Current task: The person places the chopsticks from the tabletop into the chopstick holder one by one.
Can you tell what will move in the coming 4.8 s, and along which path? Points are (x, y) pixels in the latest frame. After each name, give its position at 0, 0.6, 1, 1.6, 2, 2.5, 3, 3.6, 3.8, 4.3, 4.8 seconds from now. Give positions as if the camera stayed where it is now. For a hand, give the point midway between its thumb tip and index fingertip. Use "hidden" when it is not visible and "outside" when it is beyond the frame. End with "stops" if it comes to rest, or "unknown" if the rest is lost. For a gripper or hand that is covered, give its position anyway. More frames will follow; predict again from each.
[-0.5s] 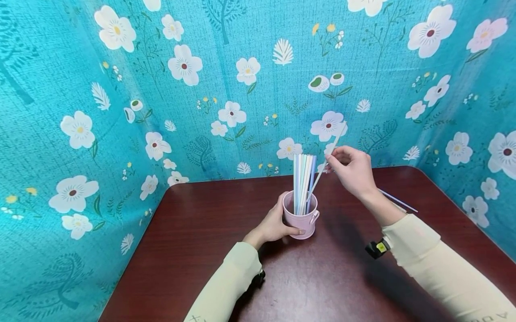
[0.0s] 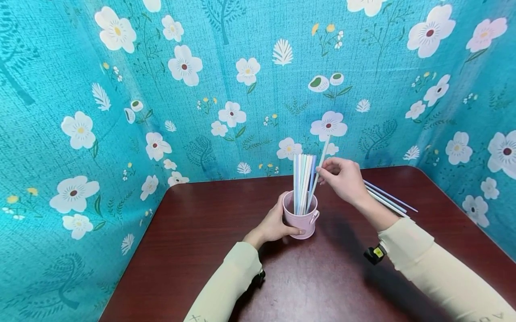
pale green chopstick: (318, 173) (316, 180) (314, 182) (313, 184) (312, 185) hidden hidden hidden hidden hidden hidden
right hand: (323, 170) (320, 179) (320, 183) (319, 187) (318, 189) (320, 189) (330, 176) (351, 170) (357, 172) (366, 180) (372, 188)

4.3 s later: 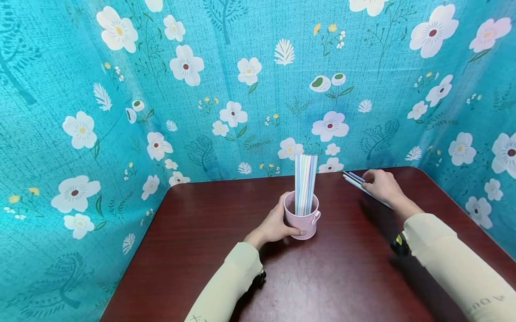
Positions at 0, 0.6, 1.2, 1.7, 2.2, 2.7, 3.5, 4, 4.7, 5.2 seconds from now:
light blue chopstick: (371, 195) (374, 196) (375, 196) (375, 199) (371, 203) (368, 209) (366, 210) (364, 204) (357, 188) (347, 172)
right hand: (368, 181) (374, 189) (375, 193) (374, 195) (368, 198) (365, 206) (365, 209) (361, 201) (351, 176) (350, 160)

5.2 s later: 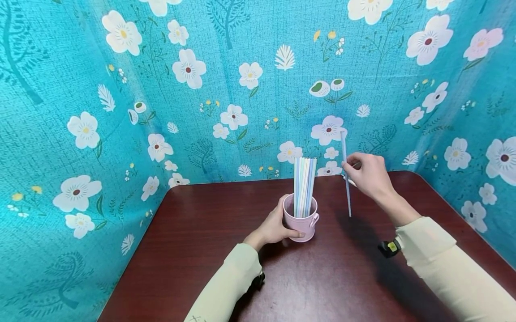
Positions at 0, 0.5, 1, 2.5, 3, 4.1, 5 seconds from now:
light blue chopstick: (346, 174) (342, 163) (335, 158) (314, 182) (311, 186) (310, 186) hidden
right hand: (348, 163) (347, 153) (340, 151) (316, 183) (315, 189) (313, 189) (340, 171)

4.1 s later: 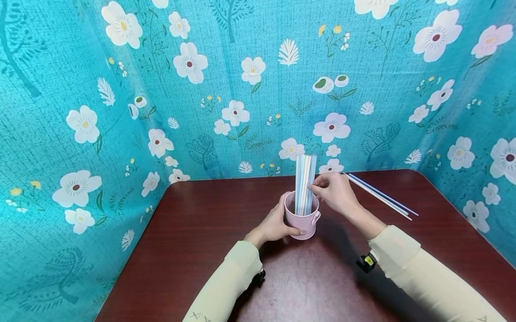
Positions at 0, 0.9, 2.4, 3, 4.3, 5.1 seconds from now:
pale pink chopstick: (379, 198) (379, 198) (379, 198) (376, 196) (364, 203) (353, 207)
right hand: (316, 187) (343, 169) (380, 192) (378, 196) (363, 202) (352, 206)

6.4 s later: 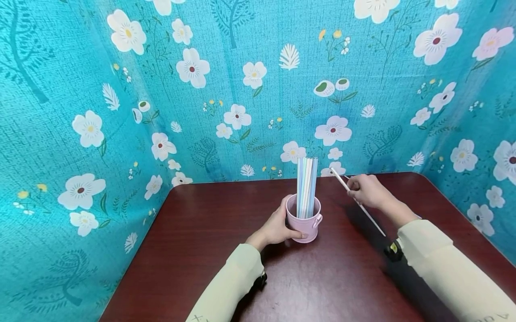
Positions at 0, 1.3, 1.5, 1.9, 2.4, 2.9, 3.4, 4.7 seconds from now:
pale pink chopstick: (358, 202) (340, 164) (339, 161) (331, 162) (328, 161) (317, 172) (312, 182) (309, 187)
right hand: (353, 192) (344, 153) (343, 150) (336, 152) (333, 153) (320, 171) (316, 180) (313, 188)

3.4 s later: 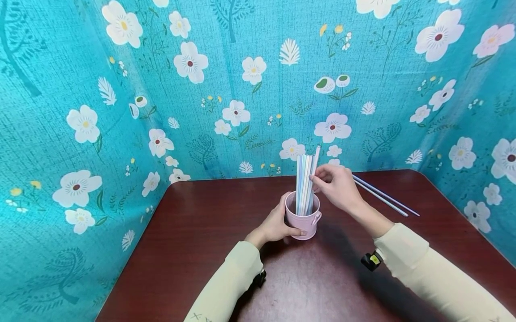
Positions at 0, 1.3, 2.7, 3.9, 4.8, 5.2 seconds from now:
right hand: (316, 178) (313, 186) (359, 165) (379, 194) (381, 199) (381, 201)

